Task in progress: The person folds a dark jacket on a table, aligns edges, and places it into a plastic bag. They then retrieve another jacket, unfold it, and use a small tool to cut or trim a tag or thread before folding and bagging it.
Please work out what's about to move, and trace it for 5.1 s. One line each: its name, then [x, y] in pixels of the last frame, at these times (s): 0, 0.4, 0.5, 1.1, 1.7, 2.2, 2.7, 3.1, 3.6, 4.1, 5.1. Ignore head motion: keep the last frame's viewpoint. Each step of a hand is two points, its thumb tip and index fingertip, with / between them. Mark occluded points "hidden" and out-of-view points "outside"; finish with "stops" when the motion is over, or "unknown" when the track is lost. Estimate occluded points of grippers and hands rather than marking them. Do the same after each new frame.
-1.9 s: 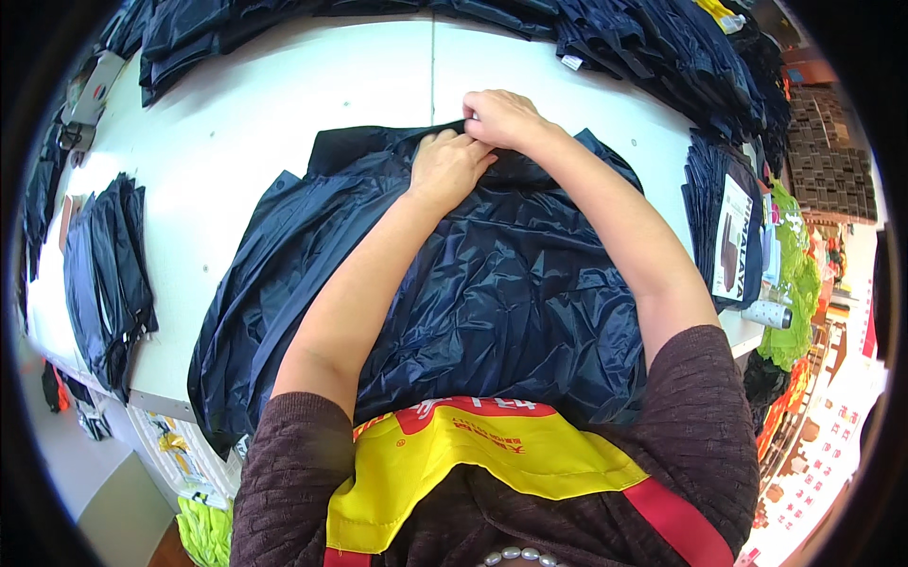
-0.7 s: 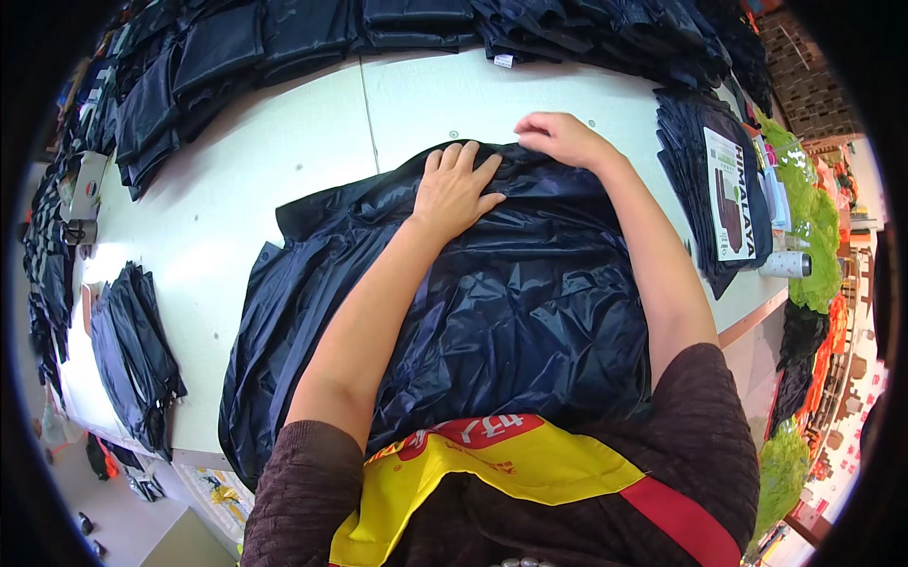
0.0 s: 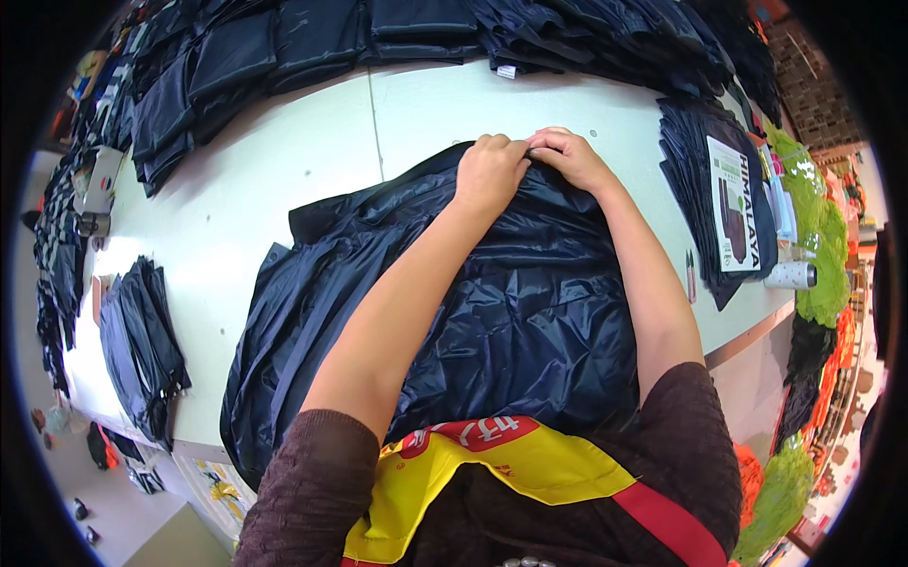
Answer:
dark navy jacket: [461, 298] [459, 304] [452, 308] [415, 321] [407, 335] [377, 359] [374, 370] [390, 360] [391, 361] [385, 371] [477, 311]
small thread snips: [691, 276] [691, 276] [691, 276] hidden hidden [297, 274] [283, 253] [319, 243] [322, 248] [317, 290] [660, 265]
left hand: [527, 163]/[525, 149] [505, 139]/[500, 141] [447, 163]/[441, 169] [296, 280]/[267, 271] [308, 277]/[294, 270] [308, 283]/[297, 276] [315, 295]/[305, 288] [307, 261]/[312, 257] [293, 274]/[303, 270] [325, 292]/[319, 285] [276, 338]/[258, 318]
right hand: [536, 152]/[528, 148] [542, 146]/[537, 141] [542, 140]/[541, 135] [675, 238]/[693, 230] [622, 197]/[598, 195] [316, 272]/[328, 257] [308, 253]/[315, 233] [343, 236]/[349, 226] [341, 253]/[353, 239] [333, 286]/[351, 272] [623, 274]/[649, 260]

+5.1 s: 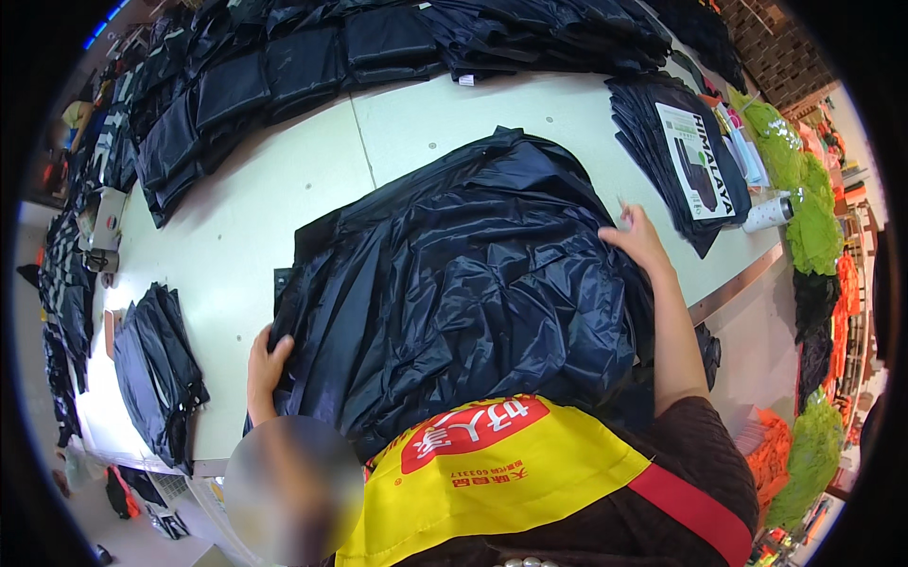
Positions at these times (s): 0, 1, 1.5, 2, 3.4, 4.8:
dark navy jacket: [468, 283] [383, 262] [365, 228] [313, 280] [332, 315] [312, 339]
small thread snips: [626, 215] outside [480, 314] [327, 354] hidden [362, 384]
left hand: [289, 339]/[271, 325] [121, 223]/[95, 217] [298, 383]/[267, 368] [325, 359]/[324, 350] [375, 399]/[352, 373] [343, 404]/[321, 357]
right hand: [596, 232]/[618, 217] outside [478, 324]/[486, 309] [335, 383]/[329, 349] [373, 379]/[363, 351] [370, 402]/[368, 374]

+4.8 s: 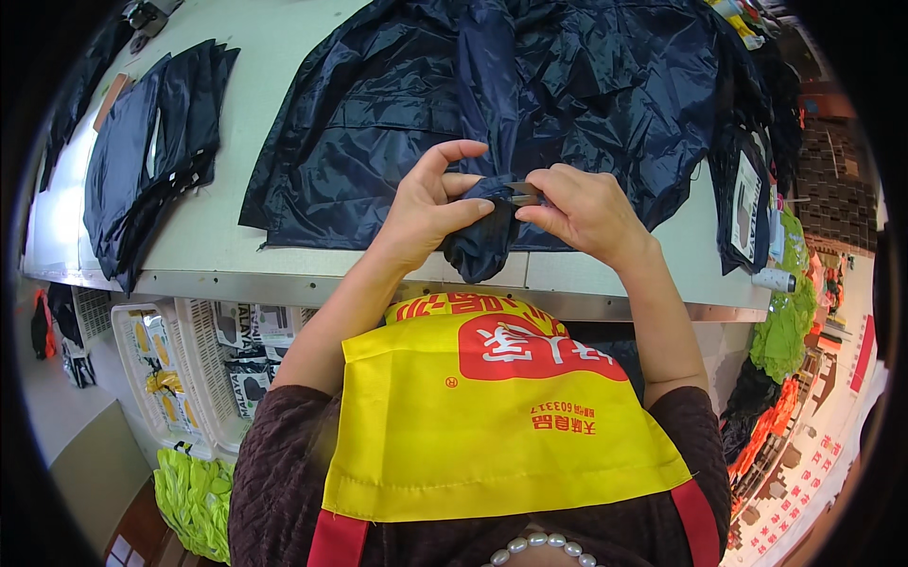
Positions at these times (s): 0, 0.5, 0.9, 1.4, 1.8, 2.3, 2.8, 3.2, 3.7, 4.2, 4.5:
dark navy jacket: [497, 120] [498, 123] [499, 125] [464, 97] [451, 100] [423, 113] [413, 127] [417, 132] [438, 109] [483, 107] [485, 108]
small thread snips: [522, 194] [515, 198] [514, 187] [513, 172] [478, 193] [438, 217] [437, 268] [340, 212] [366, 187] [417, 189] [444, 222]
left hand: [488, 206]/[477, 148] [492, 212]/[486, 153] [493, 211]/[488, 154] [466, 218]/[459, 196] [524, 204]/[497, 202] [352, 214]/[347, 207] [280, 252]/[258, 245] [306, 245]/[299, 233] [321, 204]/[307, 182] [365, 188]/[367, 182] [383, 190]/[386, 187]
right hand: [522, 216]/[535, 187] [514, 217]/[535, 197] [547, 182]/[552, 177] [488, 182]/[517, 169] [503, 91]/[501, 95] [430, 223]/[445, 215] [427, 295]/[433, 276] [321, 227]/[319, 206] [335, 200]/[340, 199] [384, 195]/[386, 195] [430, 191]/[419, 204]

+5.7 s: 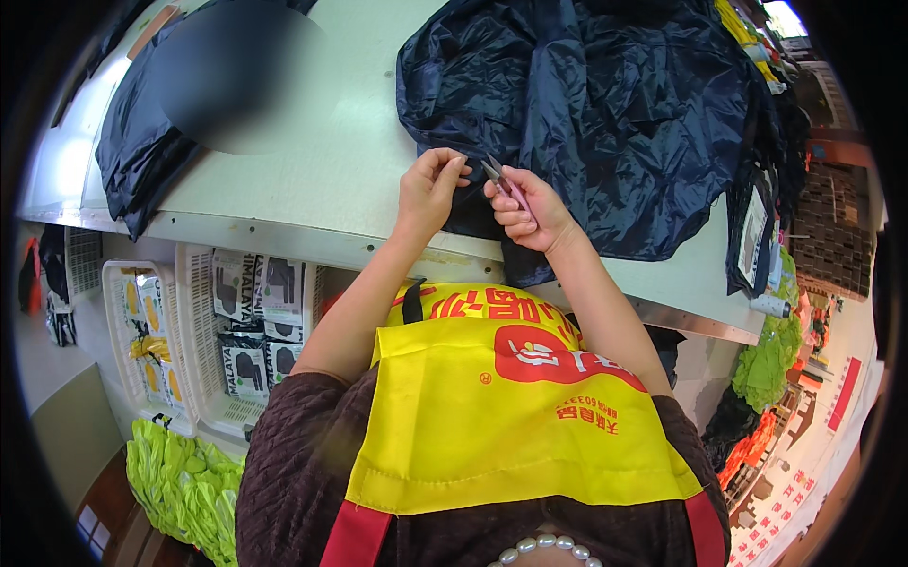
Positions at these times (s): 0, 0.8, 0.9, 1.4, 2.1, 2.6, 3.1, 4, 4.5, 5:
dark navy jacket: [575, 113] [569, 115] [571, 116] [575, 115] [573, 114] [576, 115] [580, 120] [624, 113] [515, 108] [619, 157]
small thread snips: [508, 187] [519, 169] [503, 163] [495, 160] [477, 169] [490, 170] [490, 188] [639, 211] [694, 284] [671, 250]
left hand: [459, 162]/[462, 160] [440, 157]/[445, 157] [444, 160]/[448, 156] [453, 165]/[454, 153] [438, 185]/[434, 158] [442, 174]/[446, 167] [464, 167]/[468, 163] [527, 256]/[541, 199] [238, 215]/[227, 169] [642, 262]/[658, 236]
right hand: [505, 169]/[493, 192] [489, 170]/[498, 173] [480, 161]/[484, 161] [473, 166]/[471, 164] [456, 178]/[457, 170] [466, 172]/[466, 167] [494, 195]/[484, 217] [630, 198]/[623, 196] [689, 273]/[684, 270] [668, 249]/[661, 245]

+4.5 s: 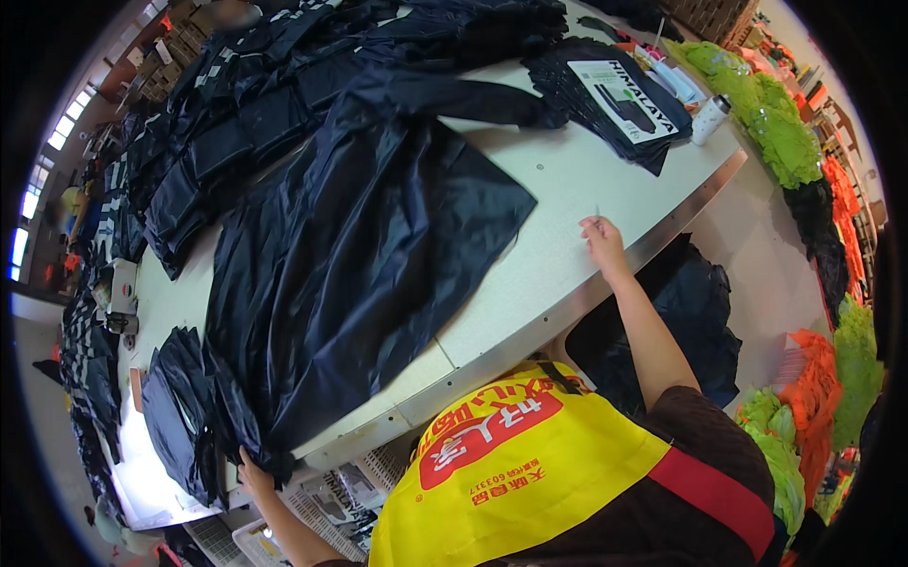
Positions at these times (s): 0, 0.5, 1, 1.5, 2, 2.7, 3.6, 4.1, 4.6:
dark navy jacket: [362, 255] [373, 269] [369, 262] [359, 292] [350, 314] [355, 295] [364, 299] stops
small thread snips: [599, 223] [517, 249] [559, 117] [547, 224] [490, 250] [528, 213] [483, 283] [510, 262] [488, 260]
left hand: [268, 470]/[242, 450] [509, 285]/[495, 253] [523, 286]/[508, 268] [410, 255]/[455, 253] [434, 271]/[468, 296] [437, 283]/[441, 269] [459, 281]/[458, 261] [429, 327]/[448, 286] [486, 351]/[459, 284]
right hand: [582, 221]/[578, 223] [506, 257]/[503, 258] [543, 126]/[549, 119] [515, 250]/[511, 235] [467, 265]/[470, 264] [501, 237]/[500, 243] [499, 286]/[498, 314] [502, 284]/[490, 271] [482, 276]/[470, 265]

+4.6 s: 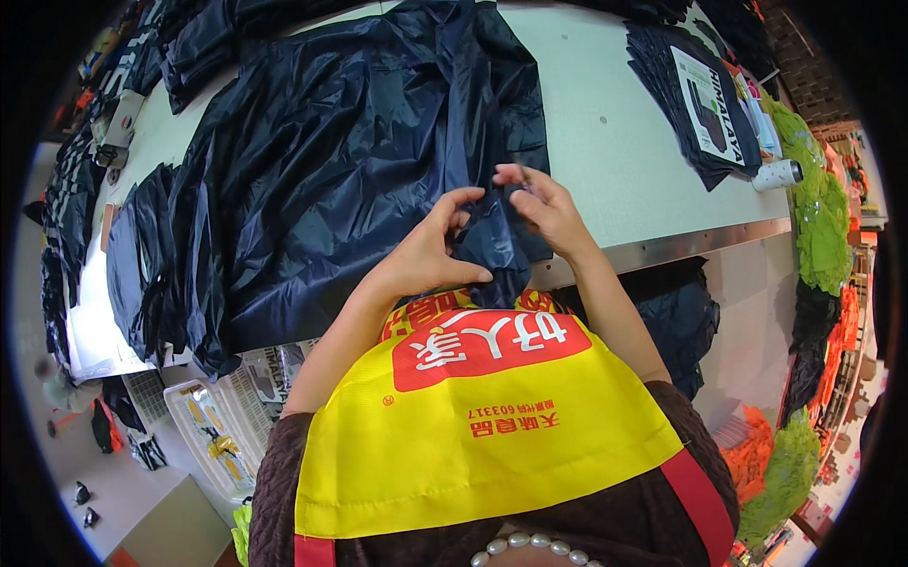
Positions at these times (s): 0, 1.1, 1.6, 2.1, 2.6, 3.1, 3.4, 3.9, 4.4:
small thread snips: [522, 181] [514, 193] [507, 196] [537, 200] [521, 218] [510, 214] [561, 158] [463, 164] [430, 122]
left hand: [482, 277]/[480, 194] [453, 201]/[471, 219] [471, 232]/[472, 221] [472, 232]/[485, 221] [461, 215]/[476, 209] [470, 214]/[480, 214] [470, 215]/[481, 210] [436, 238]/[414, 203] [419, 221]/[398, 208]
right hand: [510, 196]/[500, 179] [485, 220]/[493, 186] [497, 217]/[499, 201] [533, 224]/[536, 201] [522, 239]/[528, 208] [515, 233]/[525, 215] [541, 196]/[537, 178] [438, 192]/[464, 181] [430, 143]/[436, 136]

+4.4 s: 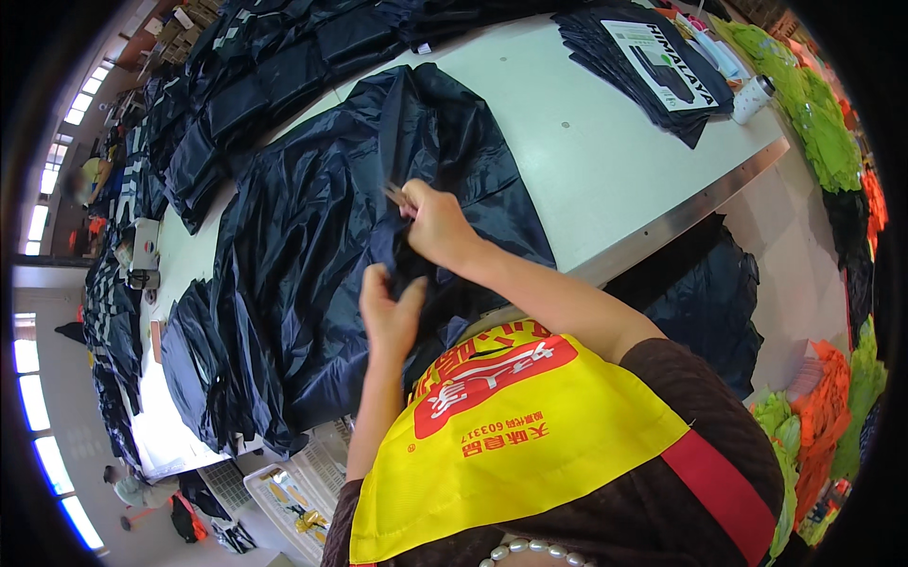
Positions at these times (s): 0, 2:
dark navy jacket: [369, 248] [402, 254]
small thread snips: [399, 197] [551, 124]
left hand: [420, 284]/[399, 279] [465, 224]/[453, 208]
right hand: [406, 215]/[408, 208] [543, 131]/[553, 134]

